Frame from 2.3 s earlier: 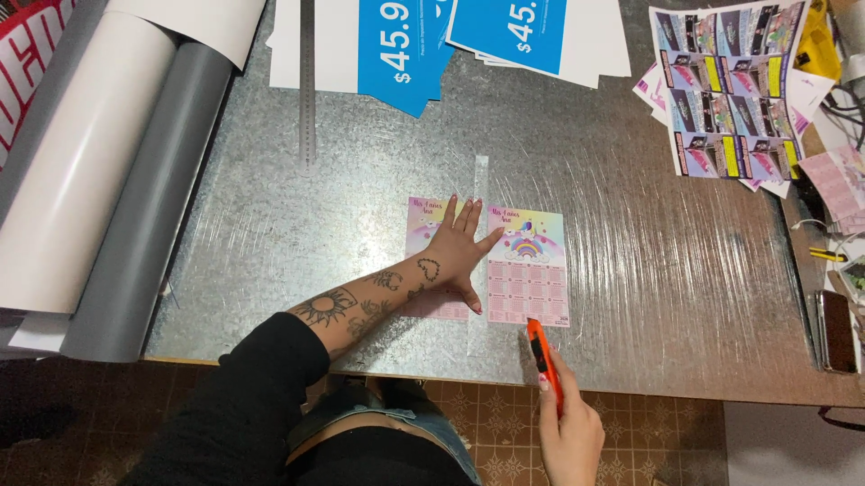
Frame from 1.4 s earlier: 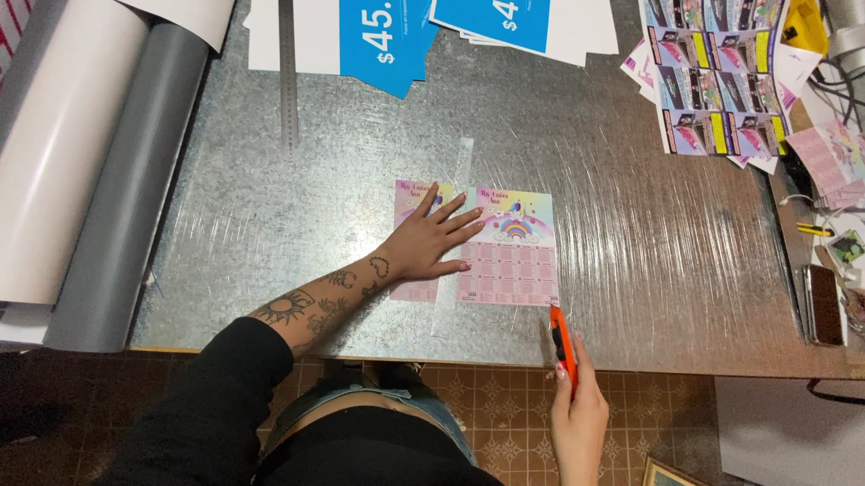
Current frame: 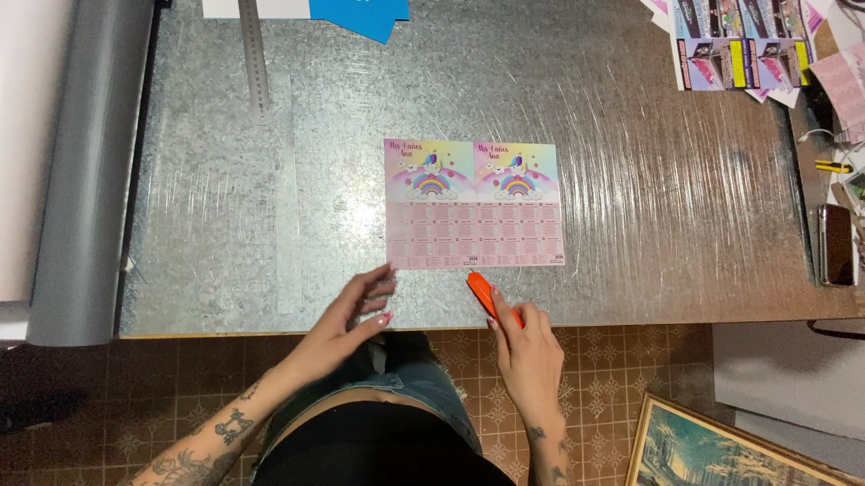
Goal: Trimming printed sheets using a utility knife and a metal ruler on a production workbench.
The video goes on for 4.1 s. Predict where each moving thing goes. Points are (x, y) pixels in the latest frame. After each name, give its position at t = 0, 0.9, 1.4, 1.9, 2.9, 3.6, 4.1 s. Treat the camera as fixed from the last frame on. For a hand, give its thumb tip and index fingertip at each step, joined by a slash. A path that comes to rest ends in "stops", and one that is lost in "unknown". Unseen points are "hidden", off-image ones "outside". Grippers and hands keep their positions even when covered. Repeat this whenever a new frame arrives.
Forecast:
orange utility knife: (495, 302) (606, 279) (662, 255) stops
pink unicorn calendar card: (430, 204) (442, 192) (461, 192) (410, 158) (410, 151) (360, 141) (439, 186)
pink unicorn calendar card: (519, 204) (527, 198) (529, 203) (531, 208) (566, 217) (609, 191) (591, 190)
left hand: (387, 318)/(389, 267) (439, 239)/(430, 211) (435, 262)/(431, 226) (399, 228)/(391, 195) (409, 218)/(395, 180) (364, 248)/(375, 251) (456, 292)/(456, 259)
right hand: (497, 324)/(497, 290) (590, 300)/(608, 277) (595, 254)/(532, 210) (551, 255)/(560, 215) (524, 284)/(590, 238) (604, 257)/(633, 221) (586, 261)/(626, 217)

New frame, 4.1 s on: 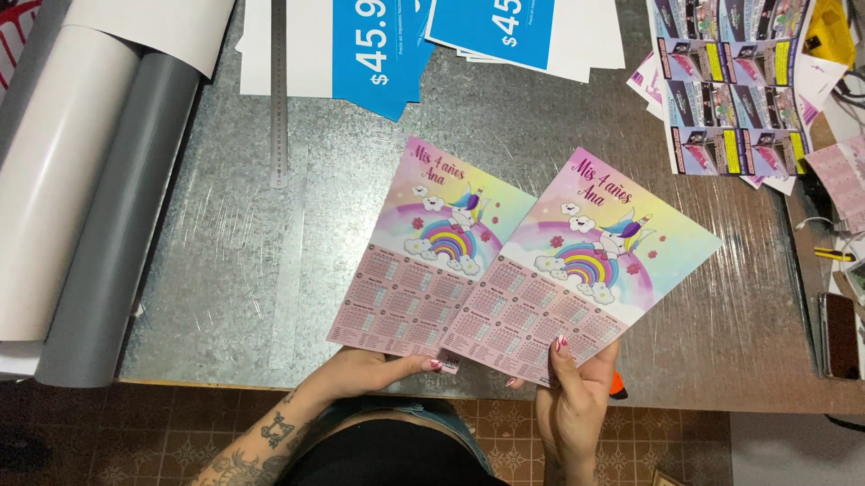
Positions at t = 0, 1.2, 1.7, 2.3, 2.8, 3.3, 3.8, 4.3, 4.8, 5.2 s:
pink unicorn calendar card: (427, 257) (433, 259) (451, 251) (468, 276) (465, 301) (463, 296) (454, 298) hidden hidden hidden
pink unicorn calendar card: (574, 270) (524, 251) (494, 260) (487, 298) (467, 304) (465, 297) (456, 300) (493, 296) (609, 295) (586, 309)
left hand: (433, 363)/(439, 327) (464, 372)/(472, 324) (457, 347)/(475, 321) (416, 341)/(435, 332) (391, 320)/(446, 304) (405, 304)/(442, 291) (430, 305)/(431, 295) (455, 327)/(462, 301) (611, 323)/(600, 304) (596, 337)/(562, 330)
right hand: (559, 346)/(602, 304) (520, 315)/(551, 277) (483, 330)/(511, 293) (566, 311)/(620, 287) (510, 297)/(534, 281) (507, 281)/(526, 290) (470, 304)/(505, 284) (536, 332)/(549, 306) (776, 280)/(713, 268) (789, 204)/(835, 172)

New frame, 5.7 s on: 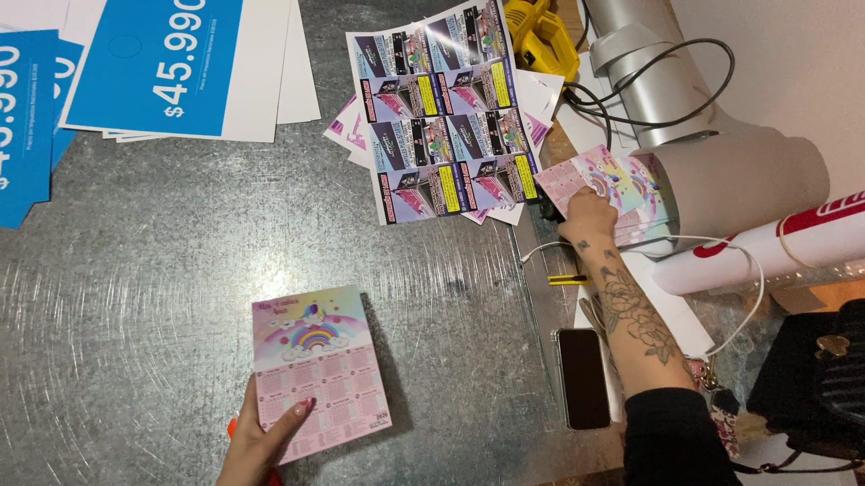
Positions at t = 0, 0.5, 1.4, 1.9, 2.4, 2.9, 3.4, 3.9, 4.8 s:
pink unicorn calendar card: (319, 367) (302, 344) stops
stack of unicorn calendar cards: (604, 193) (656, 150) (669, 152) (496, 164) outside outside (33, 418) (37, 444) outside
left hand: (309, 405)/(289, 372) (296, 393)/(224, 334) (287, 400)/(262, 347) (338, 351)/(221, 278) outside outside (29, 454)/outside (48, 459)/(19, 437) outside
right hand: (561, 230)/(586, 198) (666, 177)/(666, 150) (703, 162)/(703, 161) (526, 211)/(580, 213) outside outside (19, 440)/(73, 384) (10, 473)/(81, 418) (24, 421)/(32, 412)

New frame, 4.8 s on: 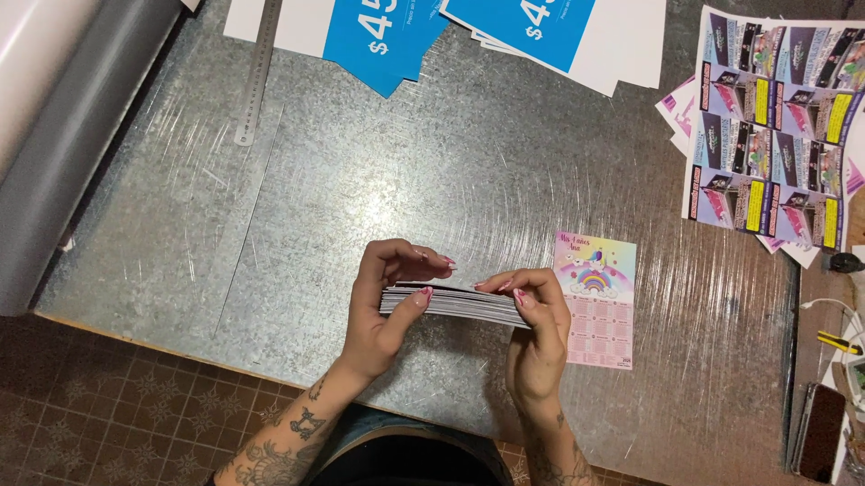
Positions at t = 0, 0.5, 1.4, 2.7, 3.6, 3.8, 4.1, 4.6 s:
stack of unicorn calendar cards: (456, 302) (461, 288) (440, 323) (435, 309) (455, 305) (452, 301) (462, 317) (457, 318)
left hand: (429, 290)/(420, 257) (348, 282)/(419, 261) (433, 350)/(418, 312) (446, 324)/(414, 295) (398, 287)/(406, 289) (370, 309)/(406, 276) (370, 284)/(428, 268) (441, 325)/(448, 298)
right hand: (520, 298)/(510, 290) (551, 313)/(505, 282) (497, 343)/(488, 314) (458, 299)/(462, 302) unknown

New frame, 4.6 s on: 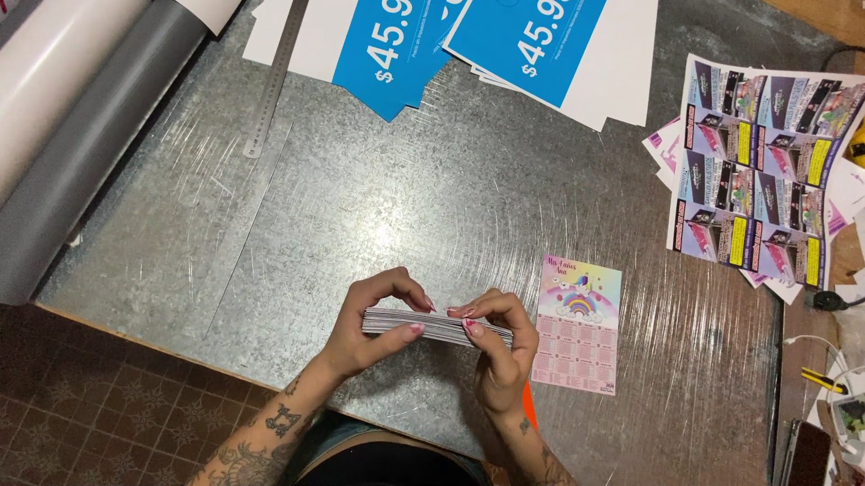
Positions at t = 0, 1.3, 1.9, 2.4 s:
left hand: (420, 331)/(429, 307) (391, 290)/(408, 283) (414, 292)/(408, 282) (421, 301)/(400, 280)
right hand: (471, 325)/(470, 316) (494, 317)/(469, 312) (468, 312)/(470, 314) (469, 317)/(469, 324)

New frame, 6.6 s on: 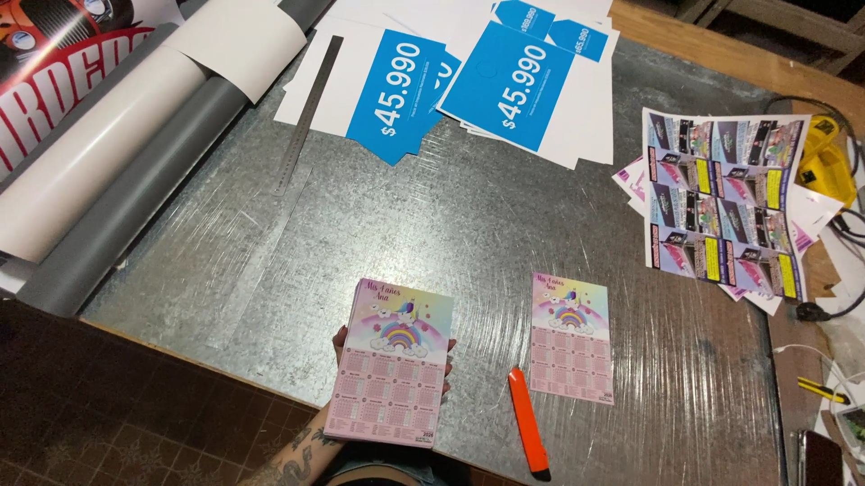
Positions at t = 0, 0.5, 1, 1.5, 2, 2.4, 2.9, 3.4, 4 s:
orange utility knife: (528, 423) (528, 423) (528, 423) (538, 419) (563, 455) (568, 428) (573, 426) (579, 428) (641, 440)
stack of unicorn calendar cards: (392, 362) (382, 313) (384, 339) (389, 344) (393, 342) (420, 349) (424, 350) (473, 340) (511, 329)
left hand: (345, 329)/(451, 345) (345, 276)/(450, 314) (363, 317)/(466, 359) (369, 315)/(465, 357) (365, 317)/(462, 350) (386, 318)/(482, 344) (382, 320)/(477, 334) (396, 310)/(485, 325) (421, 277)/(491, 278)

